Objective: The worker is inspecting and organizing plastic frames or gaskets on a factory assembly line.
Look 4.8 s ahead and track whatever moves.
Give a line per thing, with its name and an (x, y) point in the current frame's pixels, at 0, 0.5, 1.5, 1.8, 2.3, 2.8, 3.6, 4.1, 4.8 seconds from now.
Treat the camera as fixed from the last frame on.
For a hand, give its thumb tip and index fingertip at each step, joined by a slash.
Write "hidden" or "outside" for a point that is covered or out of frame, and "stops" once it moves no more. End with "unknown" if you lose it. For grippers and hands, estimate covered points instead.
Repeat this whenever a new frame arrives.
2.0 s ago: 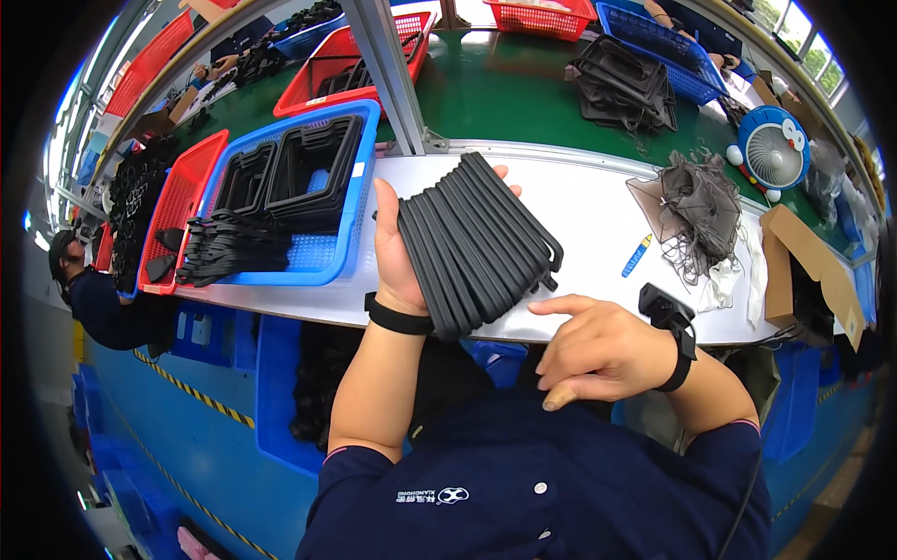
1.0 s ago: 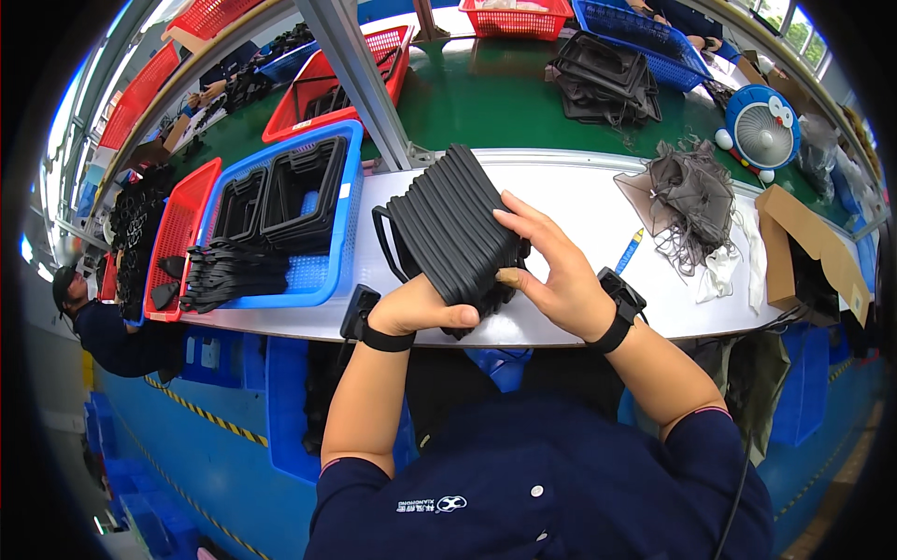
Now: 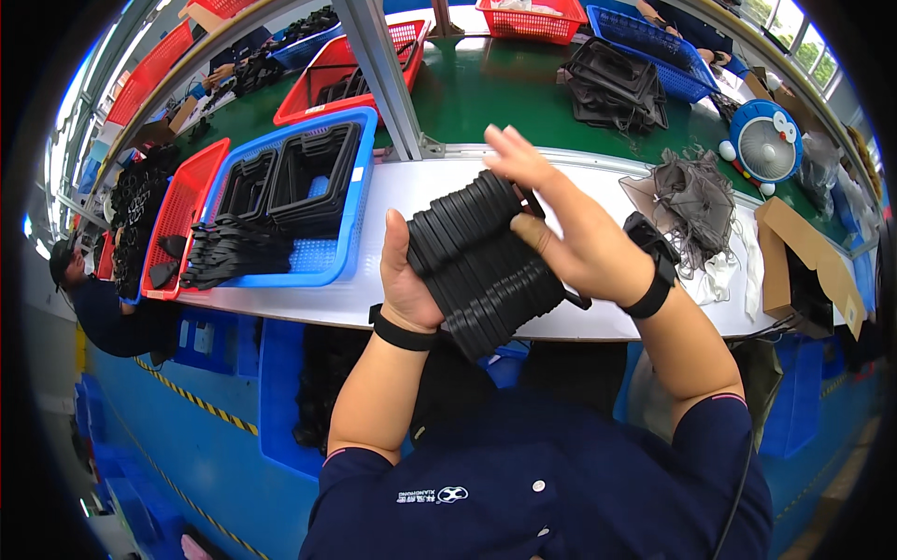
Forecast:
stack of black rubber gaskets: (484, 263) (459, 262) (467, 245) (465, 245) (462, 243) (461, 243) (461, 242) (454, 246) (458, 239)
left hand: (373, 211)/(478, 194) (373, 201)/(478, 182) (376, 183)/(466, 170) unknown
right hand: (520, 225)/(488, 165) (513, 310)/(477, 268) (525, 384)/(511, 355) (502, 387)/(487, 362) (490, 373)/(495, 357) (502, 352)/(508, 331) (525, 241)/(516, 215) (524, 242)/(515, 217) (641, 271)/(630, 254)

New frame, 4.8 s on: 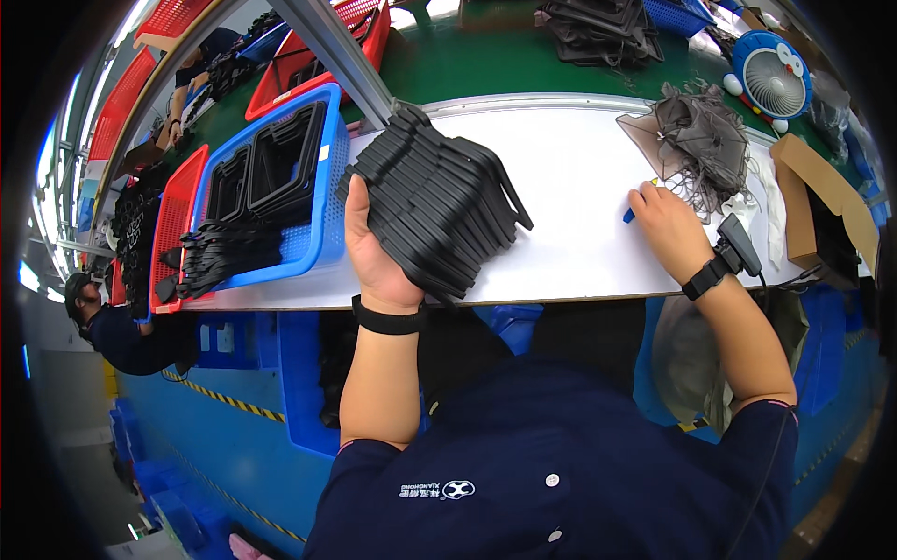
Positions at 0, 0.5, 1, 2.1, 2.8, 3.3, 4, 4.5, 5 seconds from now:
blue trimming knife: (635, 207) (583, 176) (504, 210) (502, 221) (493, 222) (490, 231) (506, 206) (512, 199) (624, 199)
left hand: (349, 184)/(408, 153) (334, 176)/(384, 142) (337, 176)/(381, 145) (341, 176)/(384, 149) (341, 174)/(384, 149) (343, 174)/(388, 148) (339, 175)/(383, 150) (335, 177)/(379, 151) (334, 175)/(376, 152)
right hand: (651, 217)/(637, 199) (579, 201)/(569, 180) (473, 231)/(467, 209) (476, 247)/(474, 229) (469, 240)/(460, 228) (465, 261)/(462, 245) (477, 233)/(474, 214) (494, 219)/(487, 209) (604, 212)/(621, 163)

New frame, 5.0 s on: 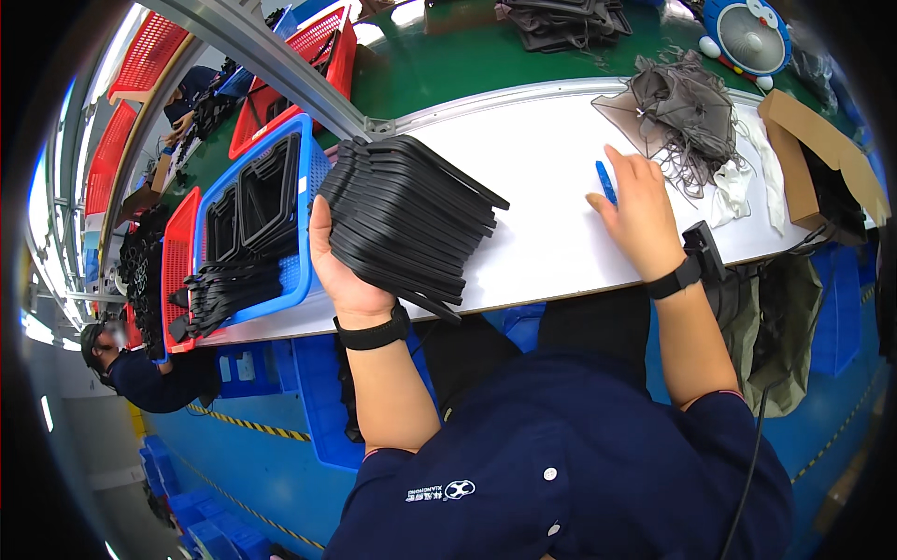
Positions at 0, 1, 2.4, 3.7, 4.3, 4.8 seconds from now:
stack of black rubber gaskets: (406, 221) (406, 216) (412, 211) (474, 188) (464, 226) (426, 274)
left hand: (314, 206)/(348, 178) (313, 201)/(347, 172) (357, 212)/(397, 164) (452, 228)/(397, 170) (429, 250)/(412, 223) (372, 251)/(362, 201)
right hand: (590, 200)/(599, 147) (493, 273)/(491, 264) (466, 305)/(487, 171) (516, 224)/(508, 148) (505, 261)/(508, 180) (472, 306)/(440, 157)

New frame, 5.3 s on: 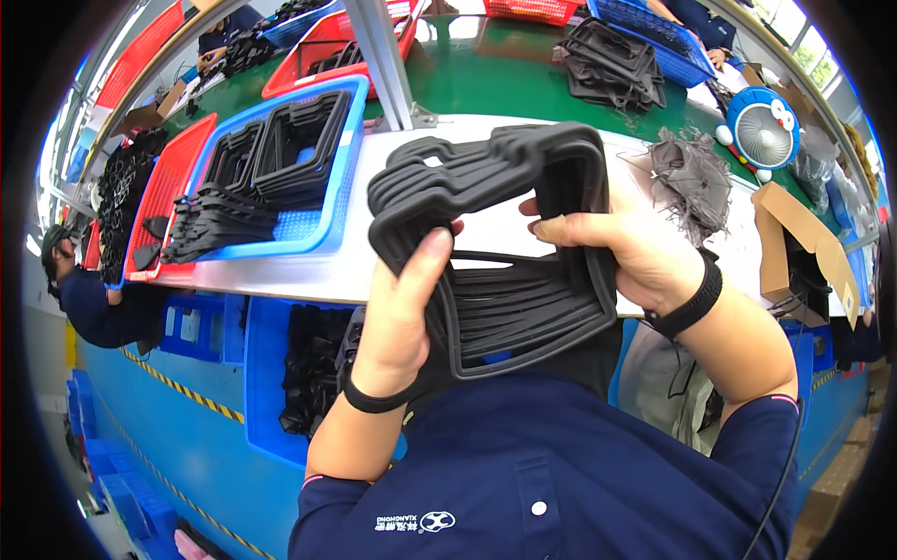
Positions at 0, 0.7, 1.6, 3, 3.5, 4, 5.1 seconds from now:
stack of black rubber gaskets: (498, 245) (477, 314) (318, 256) (220, 160) (215, 160) (216, 162) (224, 176)
left hand: (438, 237)/(438, 194) (384, 262)/(424, 264) (191, 231)/(247, 212) (193, 185)/(184, 172) (168, 169)/(167, 163) (183, 184)/(163, 167) (205, 189)/(180, 169)
right hand: (547, 228)/(533, 189) (521, 255)/(500, 265) (344, 143)/(341, 168) (223, 137)/(260, 96) (228, 109)/(220, 99) (226, 119)/(227, 107) (195, 175)/(181, 149)

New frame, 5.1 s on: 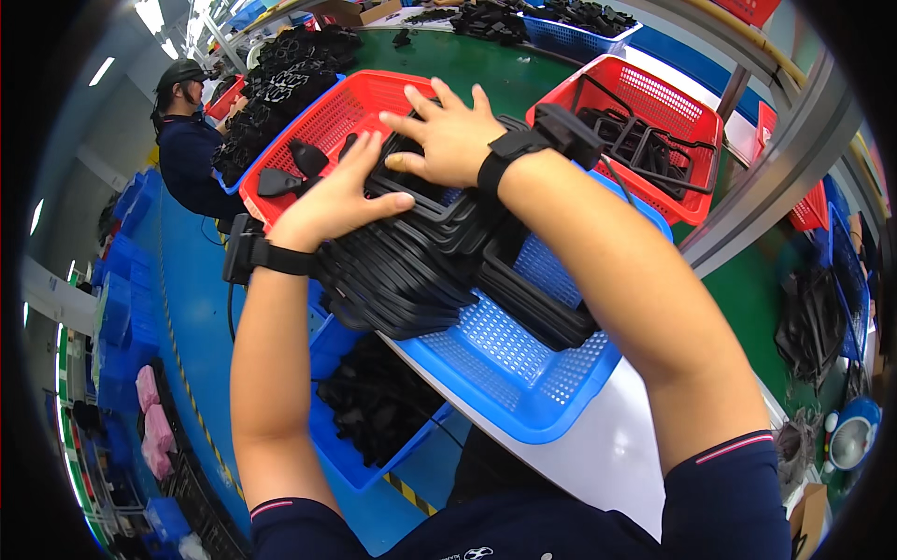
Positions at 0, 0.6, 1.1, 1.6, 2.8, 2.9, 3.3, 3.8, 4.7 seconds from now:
stack of black rubber gaskets: (435, 189) (435, 211) (453, 170) stops
blue trimming knife: (720, 496) (720, 496) (720, 496) (720, 496) (841, 369) (797, 443) (714, 511) (683, 507) hidden
black rubber gasket: hidden hidden hidden hidden (850, 321) (828, 369) (675, 454) (666, 479) (617, 452)
translucent gray rubber flash membrane: hidden hidden hidden hidden hidden (829, 353) (680, 433) (682, 457) (732, 433)
left hand: (407, 202)/(379, 136) (418, 217)/(384, 156) (382, 186)/(357, 139) (647, 470)/(659, 455) (655, 454)/(664, 440) (658, 451)/(659, 418) (642, 497)/(661, 480) (635, 514)/(641, 498) (536, 449)/(549, 465)
right hand: (399, 165)/(393, 112) (413, 191)/(405, 149) (658, 277)/(649, 225) (721, 495)/(739, 477) (838, 356)/(843, 347) (798, 418)/(804, 407) (703, 485)/(714, 470) (654, 487)/(694, 454) (780, 435)/(779, 437)

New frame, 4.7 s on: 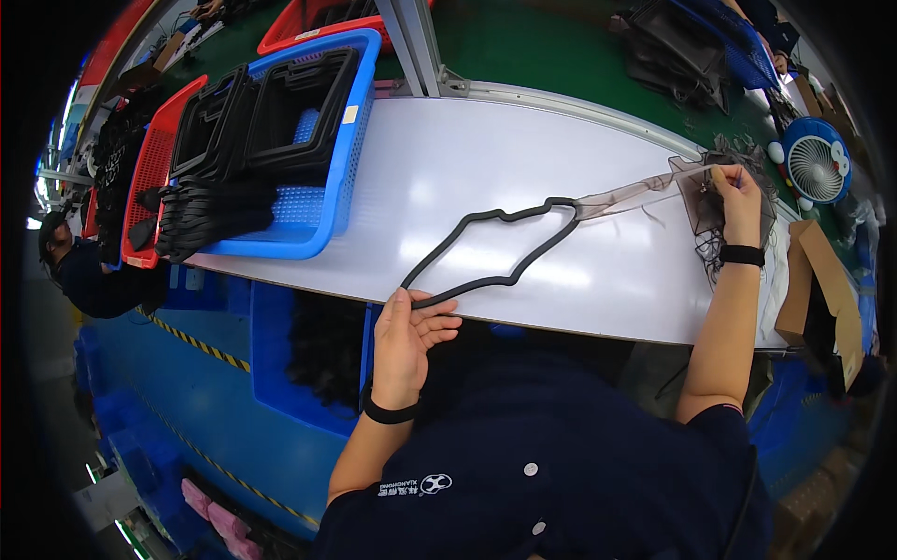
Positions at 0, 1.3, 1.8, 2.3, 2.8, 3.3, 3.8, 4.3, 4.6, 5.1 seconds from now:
blue trimming knife: hidden (702, 40) (651, 295) (665, 276) (623, 283) (625, 318) (597, 334) (677, 277) (714, 245) (609, 320)
black rubber gasket: (491, 252) (517, 253) (467, 252) (480, 240) stops
black rubber gasket: hidden (671, 33) (601, 214) (603, 216) (602, 220) (614, 228) (605, 235) (522, 235) (519, 238) (599, 204)
thin rubber flash strip: hidden hidden (593, 156) (612, 165) (604, 164) (612, 165) (614, 168) hidden hidden hidden
left hand: (398, 289)/(428, 300) (482, 306)/(496, 253) (505, 353)/(500, 273) (543, 282)/(549, 240) (557, 254)/(535, 227) (568, 260)/(569, 254) (558, 270)/(557, 262) (460, 270)/(470, 225) (570, 294)/(556, 275) (544, 252)/(540, 237)
right hand: (709, 169)/(710, 172) (709, 45)/(703, 31) (633, 281)/(631, 263) (644, 259)/(627, 248) (594, 276)/(593, 259) (594, 303)/(605, 288) (580, 319)/(586, 300) (767, 198)/(774, 195) (698, 223)/(706, 218) (571, 310)/(584, 297)

